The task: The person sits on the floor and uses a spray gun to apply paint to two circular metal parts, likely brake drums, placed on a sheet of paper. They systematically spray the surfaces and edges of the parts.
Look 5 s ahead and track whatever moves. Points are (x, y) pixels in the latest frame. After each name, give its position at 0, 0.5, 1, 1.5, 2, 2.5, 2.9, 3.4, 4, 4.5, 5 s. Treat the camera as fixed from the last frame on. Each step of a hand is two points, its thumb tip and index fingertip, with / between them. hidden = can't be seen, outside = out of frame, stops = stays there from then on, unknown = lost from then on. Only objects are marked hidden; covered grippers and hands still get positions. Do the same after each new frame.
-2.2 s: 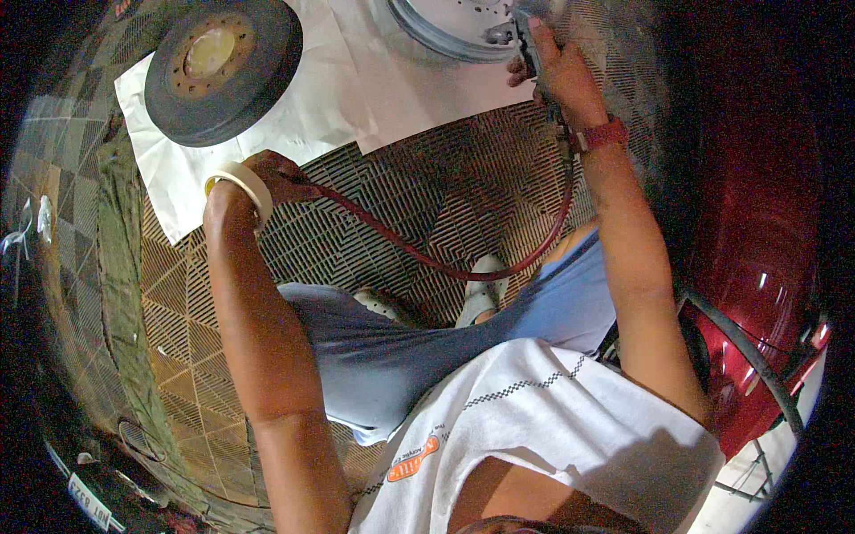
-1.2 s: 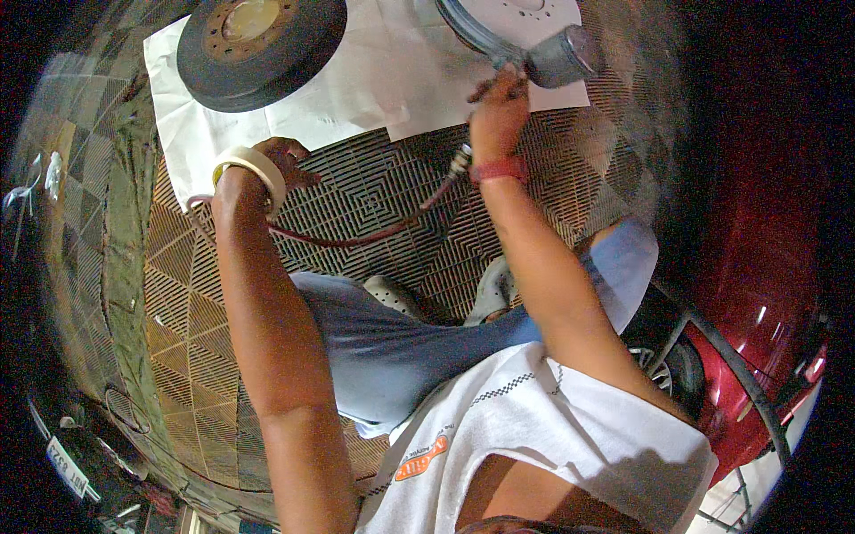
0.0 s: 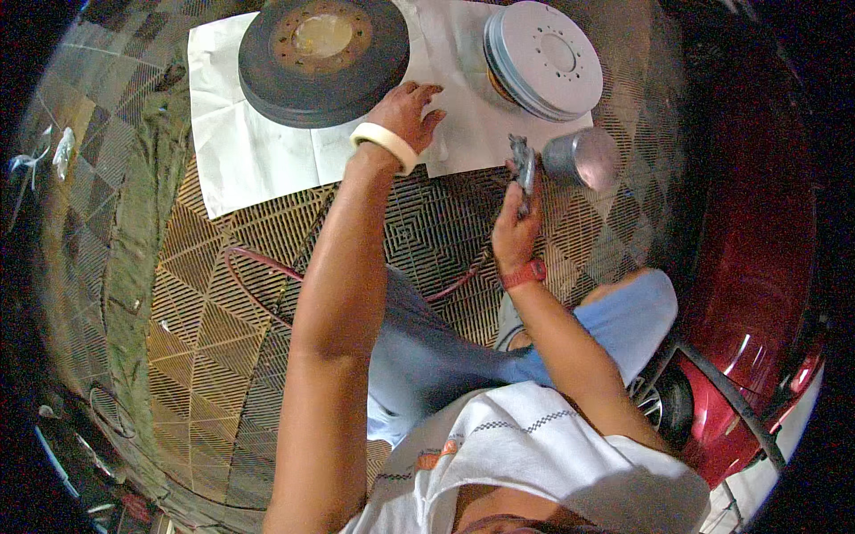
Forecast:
metal paint spray gun: (537, 160) (550, 161) (523, 139) (479, 24) (481, 98) (457, 46) (495, 112) (481, 59) (512, 112) (483, 58) (538, 166)
red air hose: (281, 267) (309, 230) (296, 235) (259, 171) (273, 204) (270, 187) (284, 209) (280, 217) (289, 237) (284, 242) (397, 266)
left hand: (437, 113)/(436, 91) (496, 76)/(500, 53) (459, 76)/(456, 61) (385, 54)/(379, 47) (368, 59)/(360, 51) (367, 72)/(356, 64) (365, 71)/(355, 63) (370, 71)/(359, 59) (379, 70)/(372, 63) (381, 76)/(370, 65) (420, 74)/(408, 73)
right hand: (508, 185)/(521, 161) (524, 180)/(544, 155) (500, 151)/(501, 144) (457, 19)/(474, 20) (452, 100)/(477, 94) (432, 35)/(452, 29) (467, 120)/(493, 113) (456, 59)/(465, 54) (494, 106)/(499, 101) (463, 66)/(468, 64) (535, 170)/(518, 166)

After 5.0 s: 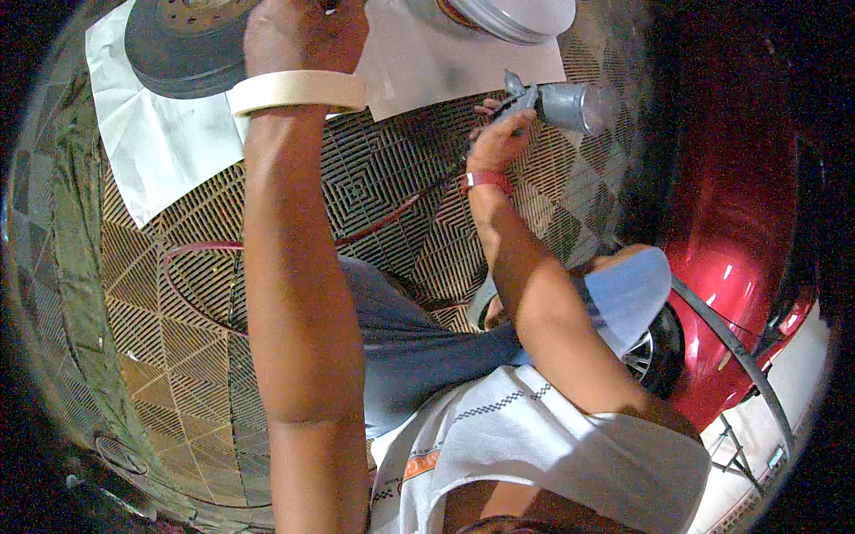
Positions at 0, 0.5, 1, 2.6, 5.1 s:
metal paint spray gun: (532, 100) (561, 106) (550, 107) (602, 107) (647, 35)
red air hose: (361, 235) (373, 248) (430, 265) (550, 270) (585, 259)
left hand: outside (399, 8)/outside (557, 103)/(538, 60) (576, 226)/(569, 193) unknown
right hand: (530, 106)/(504, 100) (566, 116)/(524, 113) (555, 121)/(523, 116) (609, 118)/(580, 116) (669, 25)/(638, 35)

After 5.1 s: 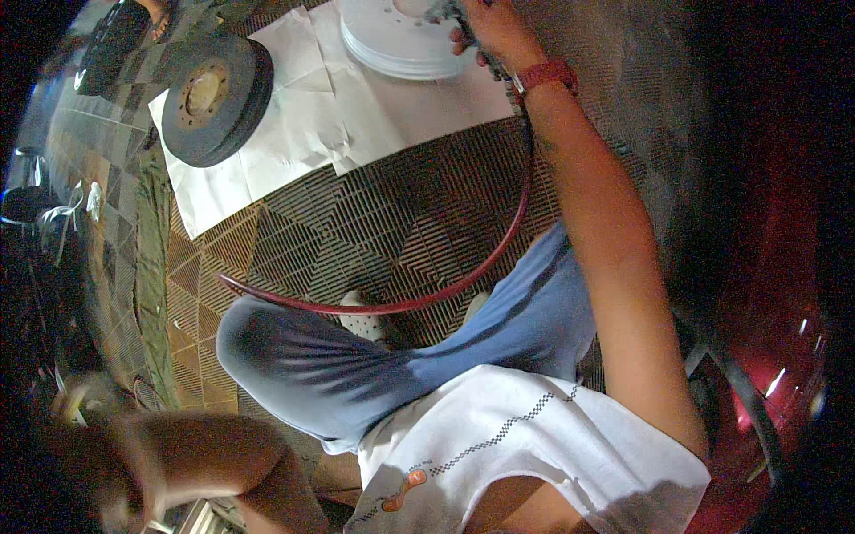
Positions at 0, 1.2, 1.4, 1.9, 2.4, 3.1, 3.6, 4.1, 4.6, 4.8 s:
metal paint spray gun: (452, 11) outside outside (256, 3) (211, 72) (250, 150) (260, 82) (189, 152) (180, 79) (158, 138)
red air hose: (427, 299) (321, 181) (307, 179) (297, 285) (239, 301) (290, 329) (300, 291) (273, 333) (295, 285) (271, 320)
right hand: outside/(453, 19) outside outside (240, 1)/(276, 16) (204, 78)/(231, 90) (255, 172)/(255, 155) (256, 94)/(273, 100) (187, 158)/(215, 169) (169, 83)/(206, 80) (146, 143)/(183, 139)

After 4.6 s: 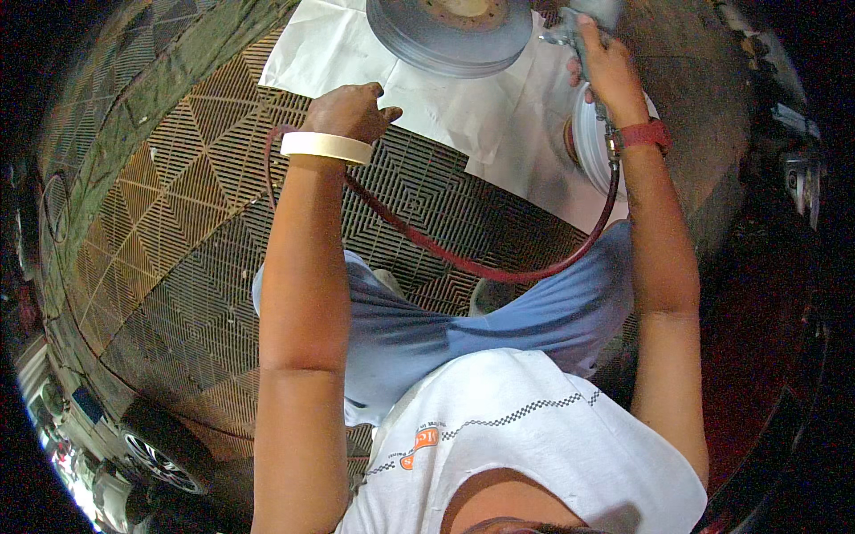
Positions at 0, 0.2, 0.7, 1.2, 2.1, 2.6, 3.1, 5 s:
metal paint spray gun: (574, 23) (513, 19) (577, 0) outside outside outside outside (574, 1)
red air hose: (474, 268) (466, 298) (473, 245) (455, 278) (436, 202) (427, 171) (437, 150) (480, 247)
left hand: (395, 112)/(375, 94) (396, 111)/(375, 92) (389, 106)/(369, 89) (383, 104)/(361, 89) (350, 86)/(328, 68) (326, 65)/(303, 54) (339, 52)/(319, 36) (393, 66)/(370, 41)
right hand: (581, 19)/(572, 47) (518, 12)/(515, 50) outside/(573, 18) outside/(473, 2) outside outside outside outside/(567, 31)

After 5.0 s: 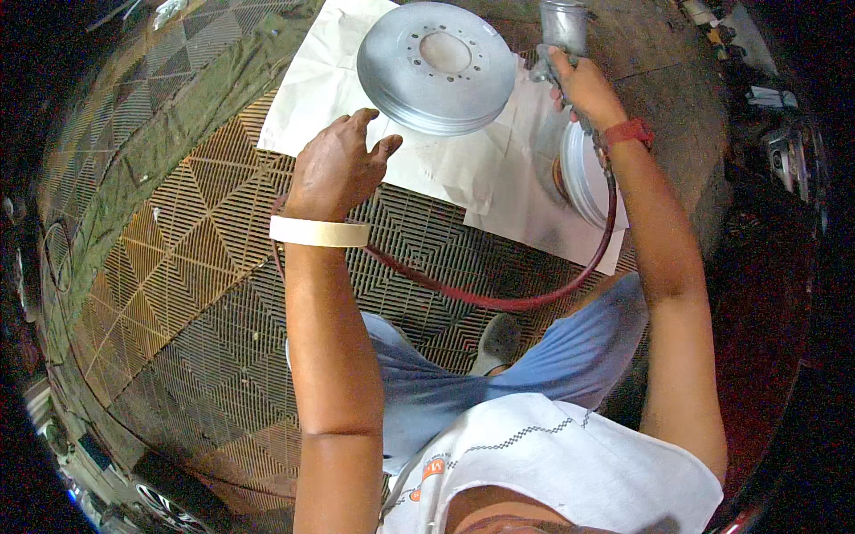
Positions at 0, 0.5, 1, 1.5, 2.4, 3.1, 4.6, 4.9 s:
metal paint spray gun: (554, 51) (463, 24) (429, 19) (447, 10) (531, 28) (474, 50) (482, 161) (506, 168)
red air hose: (488, 302) (466, 340) (445, 315) (445, 262) (467, 302) (471, 348) (428, 340) (421, 330)
left hand: (394, 142)/(369, 115) (387, 141)/(360, 116) (375, 146)/(349, 121) (359, 153)/(335, 126) (386, 141)/(360, 114) (384, 140)/(359, 112) (396, 160)/(376, 131) (403, 162)/(386, 133)
right hand: (544, 48)/(550, 81) (455, 24)/(469, 55) outside/(448, 34) outside/(442, 1) (528, 21)/(530, 53) (481, 40)/(479, 70) (475, 197)/(478, 171) (496, 191)/(497, 168)

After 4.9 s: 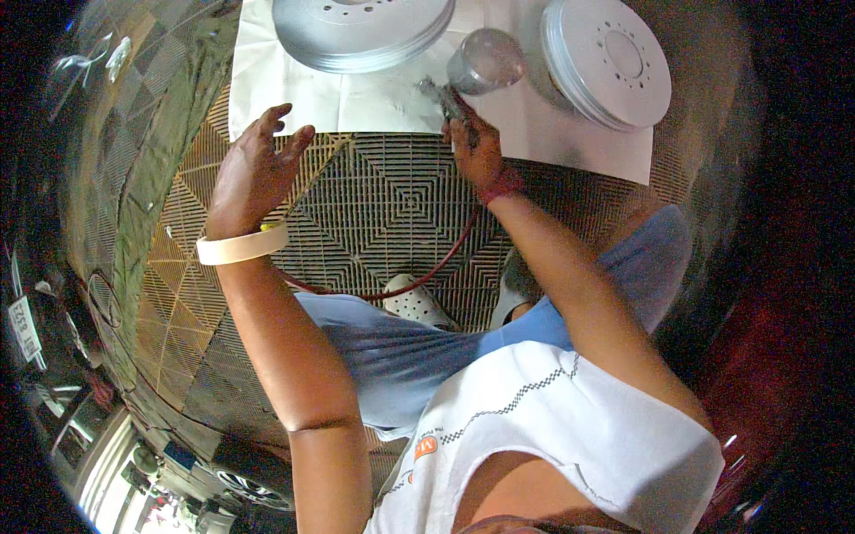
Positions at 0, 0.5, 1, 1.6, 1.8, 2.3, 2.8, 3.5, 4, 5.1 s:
metal paint spray gun: (457, 88) (516, 26) outside outside outside (514, 55) (502, 90) (250, 122) (217, 108) (207, 79)
red air hose: (394, 292) (422, 245) (496, 211) (538, 262) (519, 241) (513, 286) (427, 285) (258, 303) (162, 272) (164, 226)
left hand: (304, 132)/(284, 108) (333, 132)/(307, 114) (385, 210)/(358, 197) (447, 217)/(404, 229) (452, 222)/(412, 238) (384, 260)/(347, 272) (316, 283)/(278, 275) (261, 179)/(252, 145) (208, 127)/(236, 134) (197, 83)/(222, 93)
right hand: (452, 118)/(448, 92) (517, 39)/(506, 35) outside (540, 6)/(531, 27) outside (512, 78)/(505, 62) (484, 116)/(495, 90) (238, 157)/(252, 115) (217, 303)/(236, 232) (140, 330)/(227, 277)

